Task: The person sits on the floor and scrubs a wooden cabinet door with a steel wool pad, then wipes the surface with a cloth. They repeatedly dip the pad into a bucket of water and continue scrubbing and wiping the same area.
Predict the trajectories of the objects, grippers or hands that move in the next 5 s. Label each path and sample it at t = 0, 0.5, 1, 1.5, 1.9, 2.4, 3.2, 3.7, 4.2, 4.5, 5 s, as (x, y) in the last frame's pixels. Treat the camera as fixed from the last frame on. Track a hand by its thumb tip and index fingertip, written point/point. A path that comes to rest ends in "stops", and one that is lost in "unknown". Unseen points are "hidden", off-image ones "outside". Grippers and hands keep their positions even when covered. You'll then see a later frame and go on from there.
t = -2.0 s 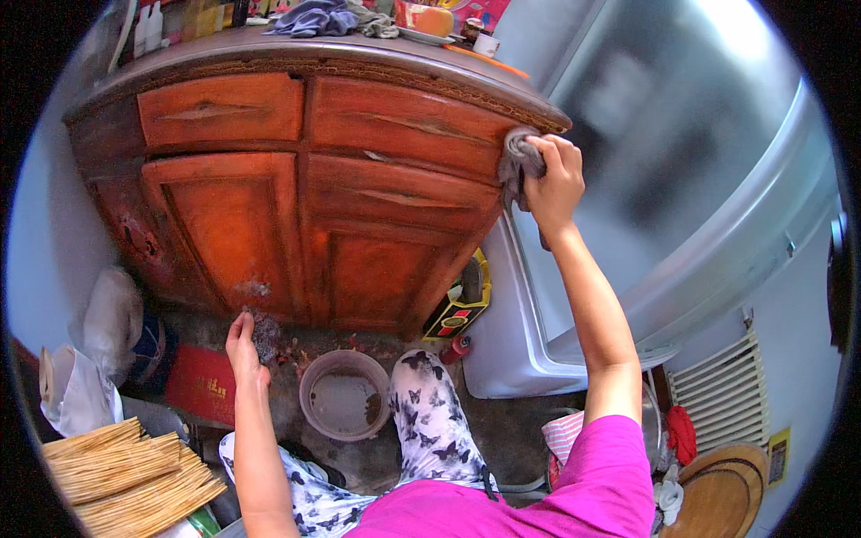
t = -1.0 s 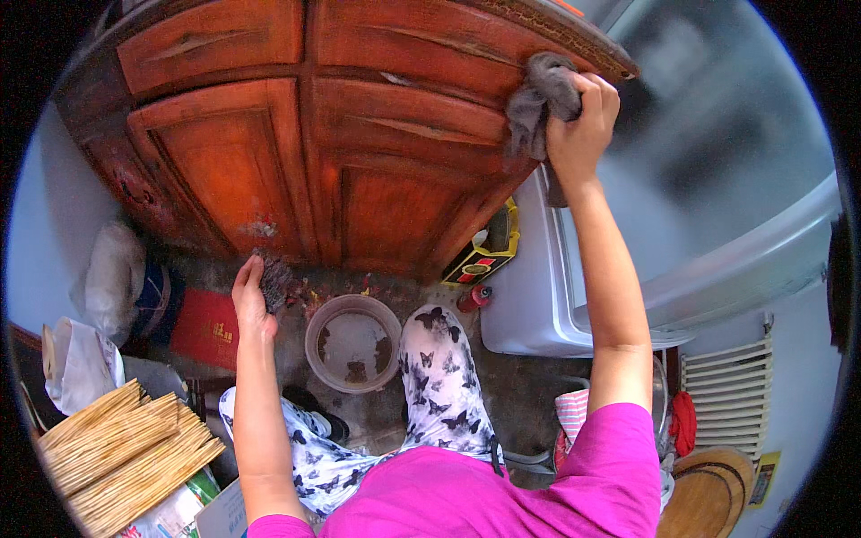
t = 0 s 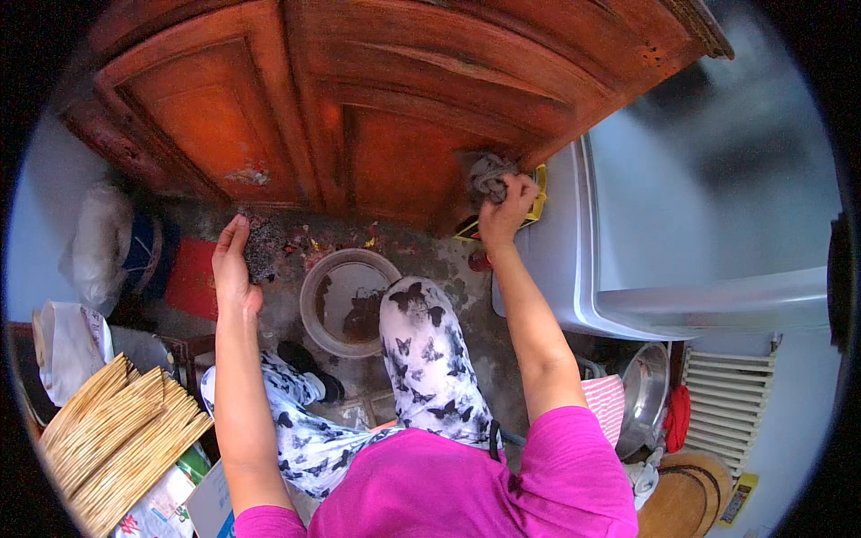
gray cloth: (488, 178) (491, 203) (534, 184) (467, 217) (480, 194) (460, 235) (455, 240) (468, 241) (390, 220) (425, 231) (406, 226)
steel wool pad: (262, 250) (254, 250) (257, 252) (265, 249) (261, 247) (273, 244) (278, 248) (272, 247) (282, 238) (284, 238) (306, 239)
left hand: (244, 222)/(246, 213) (238, 223)/(239, 211) (239, 225)/(243, 216) (247, 221)/(249, 210) (242, 225)/(243, 214) (252, 216)/(257, 205) (257, 219)/(259, 208) (252, 219)/(256, 210) (261, 213)/(267, 201) (260, 212)/(267, 204) (289, 214)/(293, 204)
right hand: (494, 197)/(506, 174) (495, 201)/(520, 191) (544, 187)/(571, 170) (462, 226)/(484, 211) (495, 190)/(532, 190) (476, 219)/(462, 220) (460, 224)/(444, 225) (489, 221)/(467, 218) (391, 200)/(376, 205) (444, 214)/(427, 205) (416, 206)/(403, 205)

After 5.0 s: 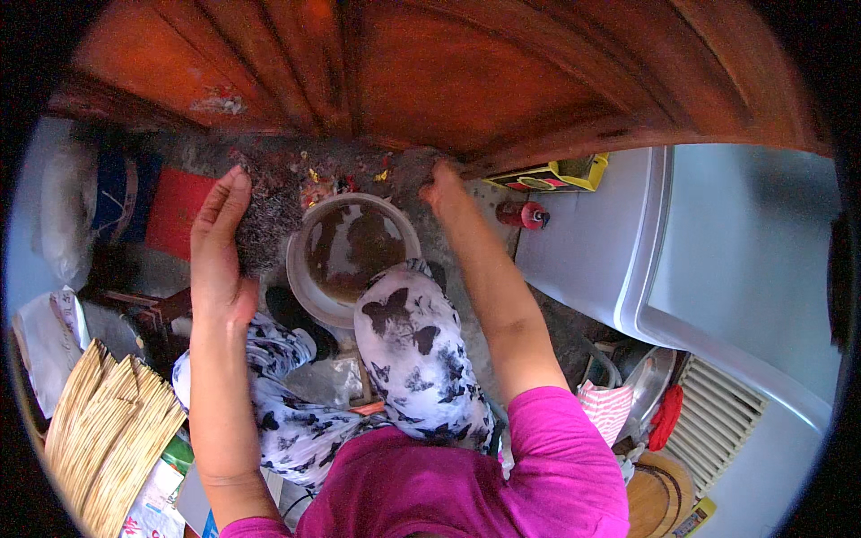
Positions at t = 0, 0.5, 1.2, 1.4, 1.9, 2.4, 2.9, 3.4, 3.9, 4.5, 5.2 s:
gray cloth: (420, 168) (434, 176) (439, 173) (445, 174) (434, 165) (398, 160) (336, 133) (300, 175) (303, 101) (324, 128) (315, 138)
steel wool pad: (269, 215) (272, 210) (267, 215) (271, 215) (246, 229) (218, 229) (191, 224) (164, 216) (199, 72) (229, 100) (235, 104)
left hand: (242, 185)/(252, 165) (247, 174)/(255, 158) (235, 183)/(250, 165) (239, 183)/(257, 162) (214, 198)/(229, 177) (184, 201)/(199, 180) (155, 207)/(169, 187) (148, 213)/(147, 193) (219, 69)/(187, 70) (230, 92)/(219, 102) (241, 108)/(224, 101)
right hand: (434, 146)/(419, 142) (466, 163)/(454, 160) (464, 163)/(455, 161) (474, 161)/(468, 163) (453, 153)/(442, 149) (394, 145)/(384, 146) (332, 158)/(358, 138) (325, 150)/(288, 135) (318, 111)/(333, 60) (332, 129)/(341, 85) (319, 116)/(329, 83)

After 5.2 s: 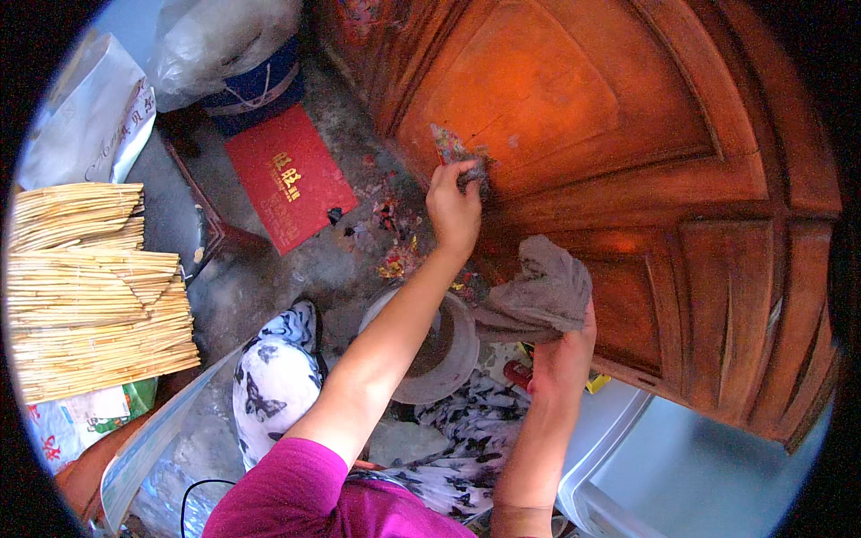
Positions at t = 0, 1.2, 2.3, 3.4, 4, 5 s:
steel wool pad: (474, 175) (463, 174) (442, 163) (433, 141) (436, 134) (468, 174)
left hand: (472, 181)/(470, 164) (465, 170)/(452, 161) (448, 167)/(439, 157) (445, 144)/(431, 136) (443, 138)/(433, 131) (474, 178)/(461, 170)
right hand: (567, 293)/(570, 267) (561, 307)/(560, 273) (564, 309)/(562, 279) (563, 317)/(559, 291) stops

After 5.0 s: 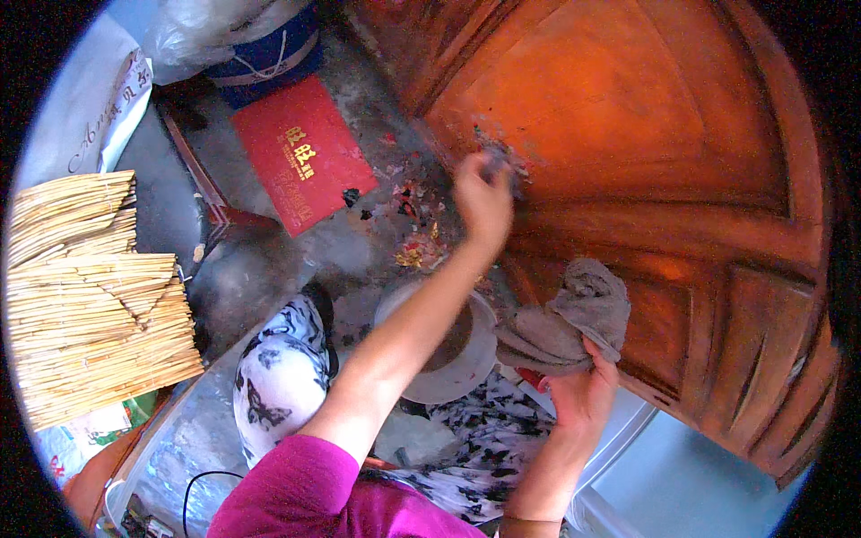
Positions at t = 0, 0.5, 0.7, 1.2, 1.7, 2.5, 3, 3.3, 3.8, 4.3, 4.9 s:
steel wool pad: (496, 163) (512, 167) (485, 154) (473, 171) (505, 171) (490, 173) (462, 158) (524, 141) (443, 83) (457, 138) (493, 171)
left hand: (503, 168)/(488, 158) (521, 162)/(509, 152) (492, 156)/(477, 146) (483, 170)/(468, 165) (511, 173)/(497, 162) (499, 166)/(485, 160) (471, 164)/(459, 159) (532, 139)/(515, 126) (456, 86)/(446, 74) (469, 139)/(455, 130) (504, 168)/(489, 161)
right hand: (592, 341)/(588, 307) (595, 338)/(590, 307) (597, 335)/(590, 304) (595, 344)/(595, 313) (597, 342)/(592, 314) (595, 340)/(592, 306) (599, 344)/(596, 316) (594, 355)/(596, 321) (600, 355)/(595, 324) (585, 346)/(579, 316) (587, 349)/(582, 319)

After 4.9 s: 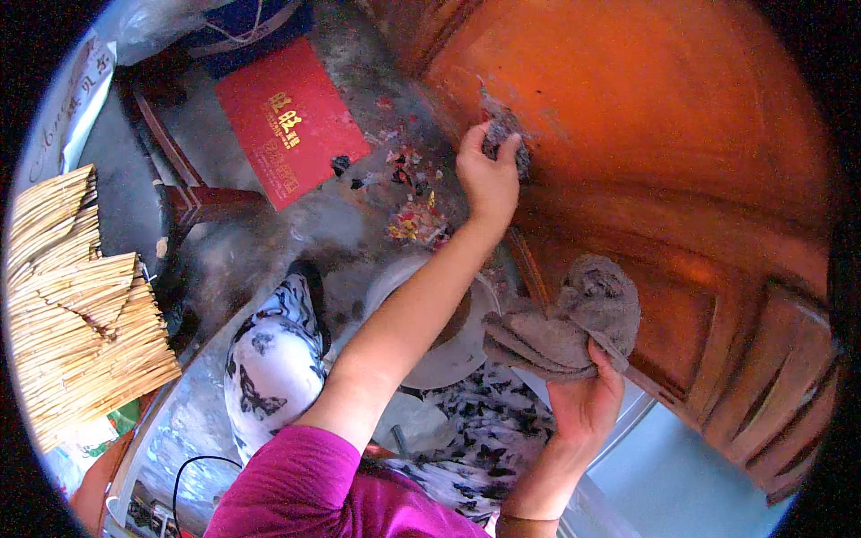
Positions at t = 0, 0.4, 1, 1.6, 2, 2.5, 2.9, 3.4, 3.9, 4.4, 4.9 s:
gray cloth: (573, 320) (584, 334) (575, 326) (577, 326) (571, 324) (577, 323) (570, 322) (571, 322) (578, 334) (575, 329) (572, 324)
steel wool pad: (503, 140) (459, 115) (453, 115) (452, 115) (490, 120) (495, 30) (659, 50) (512, 83) (451, 82) (461, 138) (471, 155)
left hand: (515, 137)/(499, 128) (475, 110)/(466, 108) (464, 109)/(450, 106) (476, 116)/(459, 114) (495, 121)/(477, 112) (485, 54)/(496, 19) (623, 74)/(648, 42) (515, 96)/(511, 73) (464, 100)/(444, 71) (465, 149)/(455, 133) (473, 161)/(463, 150)

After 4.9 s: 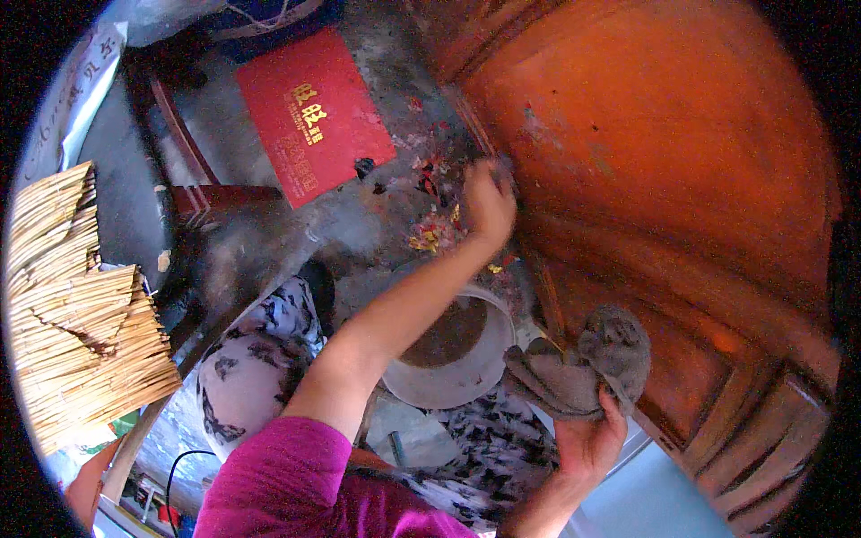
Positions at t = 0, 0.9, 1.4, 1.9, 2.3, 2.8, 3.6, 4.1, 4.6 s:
gray cloth: (587, 367) (591, 380) (587, 375) (581, 369) (585, 370) (585, 369) (588, 369) (594, 371) (607, 377)
steel wool pad: (500, 172) (454, 107) (491, 168) (494, 164) (459, 114) (448, 97) (487, 161) (501, 179) (477, 185)
left hand: (502, 179)/(493, 166) (465, 114)/(448, 103) (494, 164)/(476, 154) (498, 162)/(480, 155) (468, 128)/(458, 115) (453, 109)/(439, 100) (497, 165)/(477, 158) (498, 197)/(499, 174) (473, 195)/(476, 177)
right hand: (605, 395)/(604, 359) (611, 408)/(610, 370) (607, 406)/(608, 367) (601, 399)/(600, 361) (601, 396)/(606, 361) (602, 397)/(607, 360) (605, 396)/(611, 356) (612, 401)/(616, 358) (622, 402)/(621, 362)

